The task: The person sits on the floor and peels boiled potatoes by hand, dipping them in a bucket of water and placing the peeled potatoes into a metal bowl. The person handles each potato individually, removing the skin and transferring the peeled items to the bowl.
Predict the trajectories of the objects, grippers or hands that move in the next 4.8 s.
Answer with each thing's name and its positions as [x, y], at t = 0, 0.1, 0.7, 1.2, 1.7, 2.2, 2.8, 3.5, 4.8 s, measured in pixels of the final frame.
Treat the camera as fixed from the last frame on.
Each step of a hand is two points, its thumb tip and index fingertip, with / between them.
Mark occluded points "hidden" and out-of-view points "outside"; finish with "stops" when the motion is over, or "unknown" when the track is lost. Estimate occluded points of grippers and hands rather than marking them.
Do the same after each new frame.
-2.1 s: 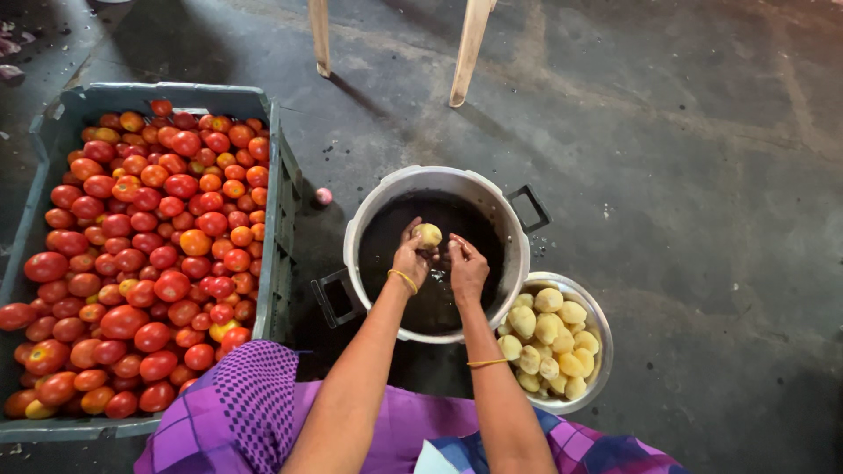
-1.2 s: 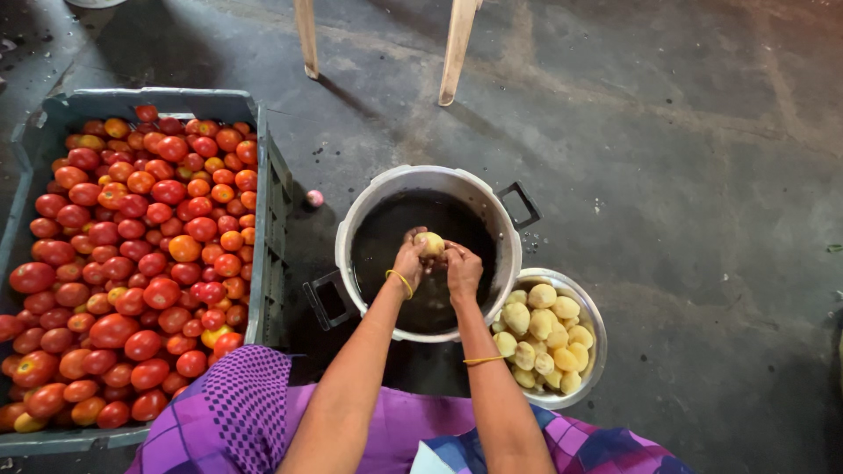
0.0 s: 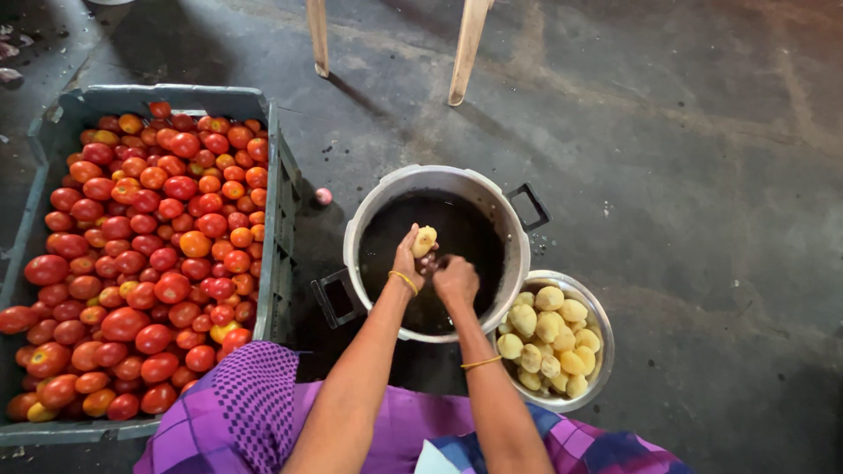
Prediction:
oval peeled potato: [424, 241] [424, 238] [442, 247] [431, 246] [414, 239] [422, 239] [456, 255] [512, 269] hidden
left hand: [412, 223]/[428, 240] [411, 224]/[428, 240] [442, 242]/[442, 238] [420, 231]/[434, 252] [420, 235]/[429, 237] [410, 226]/[426, 237] [399, 225]/[409, 227] [425, 291]/[414, 275] [411, 251]/[400, 248]
right hand: [443, 270]/[444, 265] [448, 259]/[445, 257] [452, 251]/[451, 247] [458, 251]/[449, 246] [441, 289]/[442, 287] [447, 249]/[438, 252] [475, 232]/[448, 232] [519, 239]/[498, 250] [439, 251]/[439, 249]

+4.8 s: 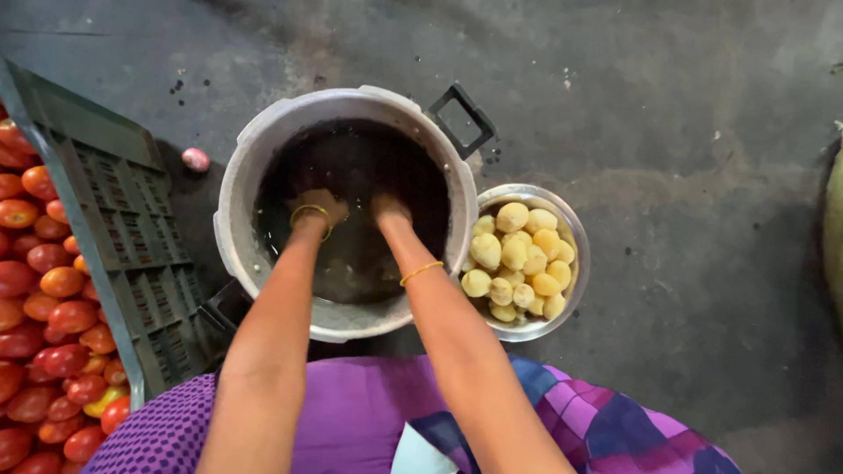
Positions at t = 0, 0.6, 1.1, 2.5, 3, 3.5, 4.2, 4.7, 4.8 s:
left hand: [342, 203]/[328, 200] [360, 272]/[356, 263] [356, 276]/[353, 267] [371, 184]/[343, 138] [371, 197]/[360, 183] [350, 228]/[344, 232] [353, 254]/[346, 245] [357, 267]/[351, 257] [354, 262]/[352, 257]
right hand: [376, 194]/[376, 189] [388, 261]/[386, 255] [384, 267]/[382, 264] [384, 192]/[398, 162] [391, 221]/[386, 208] [425, 204]/[414, 199] [402, 281]/[391, 270] [507, 250]/[499, 244] [503, 271]/[496, 259]

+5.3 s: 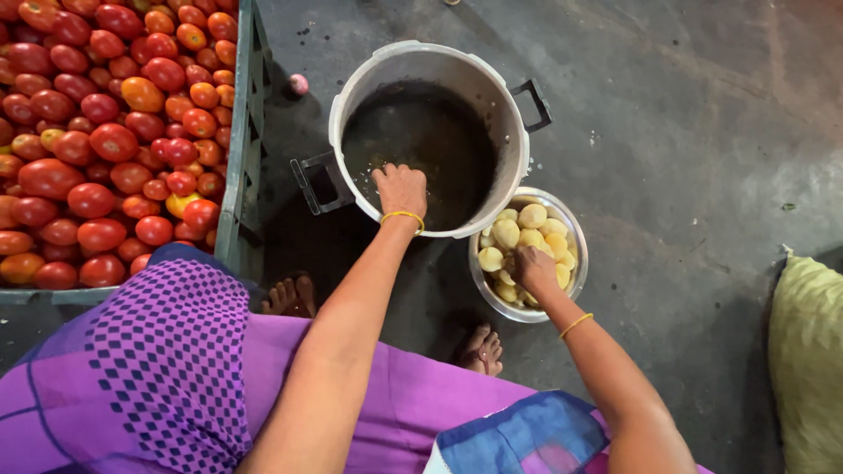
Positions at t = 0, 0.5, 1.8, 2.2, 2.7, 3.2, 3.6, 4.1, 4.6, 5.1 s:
small round peeled potato: hidden hidden [531, 278] [531, 278] [531, 278] [531, 278] [526, 286] [552, 269] [560, 274] [530, 273]
left hand: [410, 188]/[410, 185] [413, 193]/[412, 186] [400, 167]/[401, 162] [393, 185]/[389, 179] [411, 176]/[412, 170] [412, 174]/[412, 170] [410, 175]/[409, 171] [408, 174]/[405, 172] stops
right hand: [508, 265]/[516, 258] [516, 260]/[517, 259] [619, 237]/[609, 228] [565, 278]/[570, 263] [549, 269]/[555, 255] [542, 285]/[547, 271] [522, 286]/[532, 282] [567, 282]/[548, 259] [570, 267]/[555, 259] [526, 273]/[526, 263]

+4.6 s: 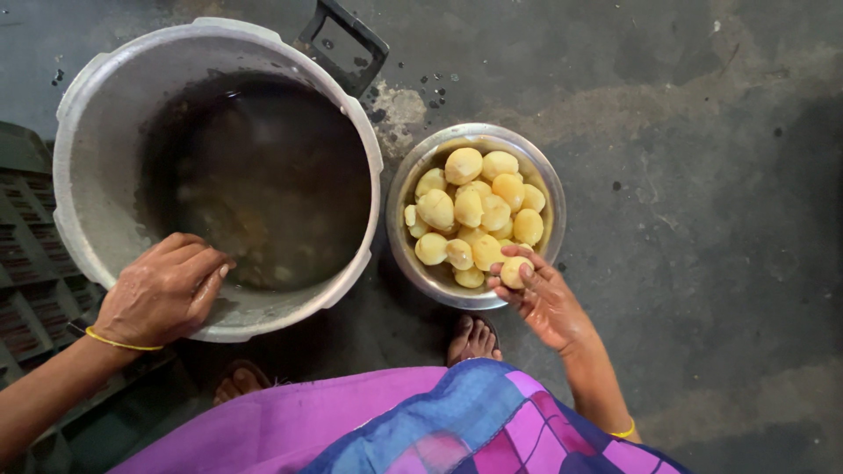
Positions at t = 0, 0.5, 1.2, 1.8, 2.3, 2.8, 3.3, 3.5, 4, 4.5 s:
small round peeled potato: [516, 273] [482, 276] hidden hidden hidden hidden hidden hidden hidden hidden
pale peeled potato: hidden hidden [455, 276] [507, 250] [460, 234] [454, 237] [457, 239] [459, 238] [458, 244] hidden
right hand: [524, 263]/[506, 249] [476, 281]/[473, 265] [450, 285]/[450, 271] [492, 257]/[500, 233] [463, 248]/[454, 223] [465, 250]/[449, 229] [472, 251]/[450, 230] [477, 261]/[453, 225] [477, 254]/[460, 231] [484, 242]/[487, 220]

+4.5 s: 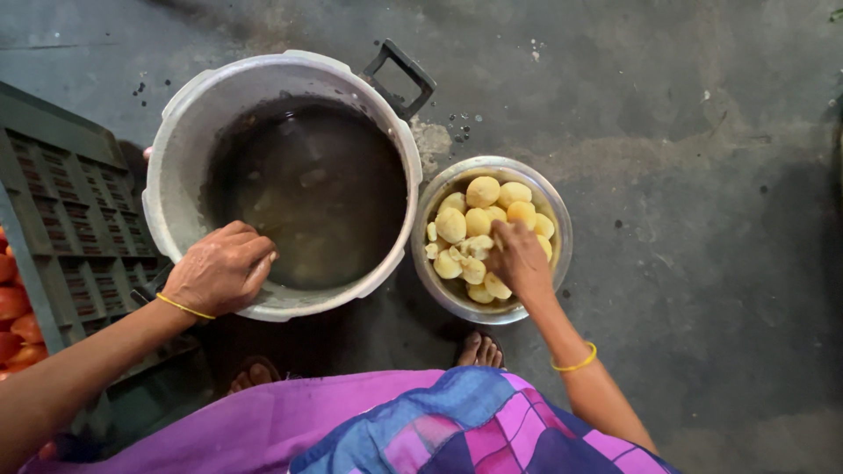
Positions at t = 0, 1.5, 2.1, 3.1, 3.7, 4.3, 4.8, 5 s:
yellow peeled potato: hidden [497, 281] [497, 281] [494, 279] [524, 246] [527, 245] hidden hidden
right hand: [495, 251]/[498, 231] [525, 244]/[508, 224] [521, 248]/[505, 227] [500, 301]/[494, 269] [516, 251]/[511, 237] [524, 237]/[527, 211] [470, 280]/[463, 257] [469, 272]/[465, 258]

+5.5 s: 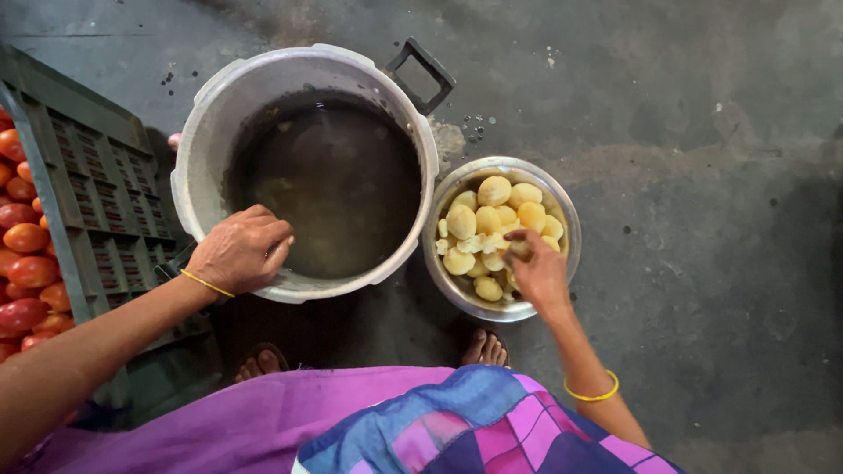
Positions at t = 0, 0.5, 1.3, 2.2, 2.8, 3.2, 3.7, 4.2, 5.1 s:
yellow peeled potato: [520, 246] [542, 235] [531, 235] hidden hidden hidden hidden hidden hidden
round peeled potato: hidden hidden hidden [492, 262] [526, 245] [522, 245] [530, 236] stops
right hand: [507, 256]/[510, 235] [535, 233]/[537, 212] [534, 246]/[530, 213] [478, 268]/[485, 257] [511, 253]/[512, 235] [512, 252]/[512, 236] [538, 250]/[526, 228] [526, 256]/[529, 212] [465, 278]/[476, 261]

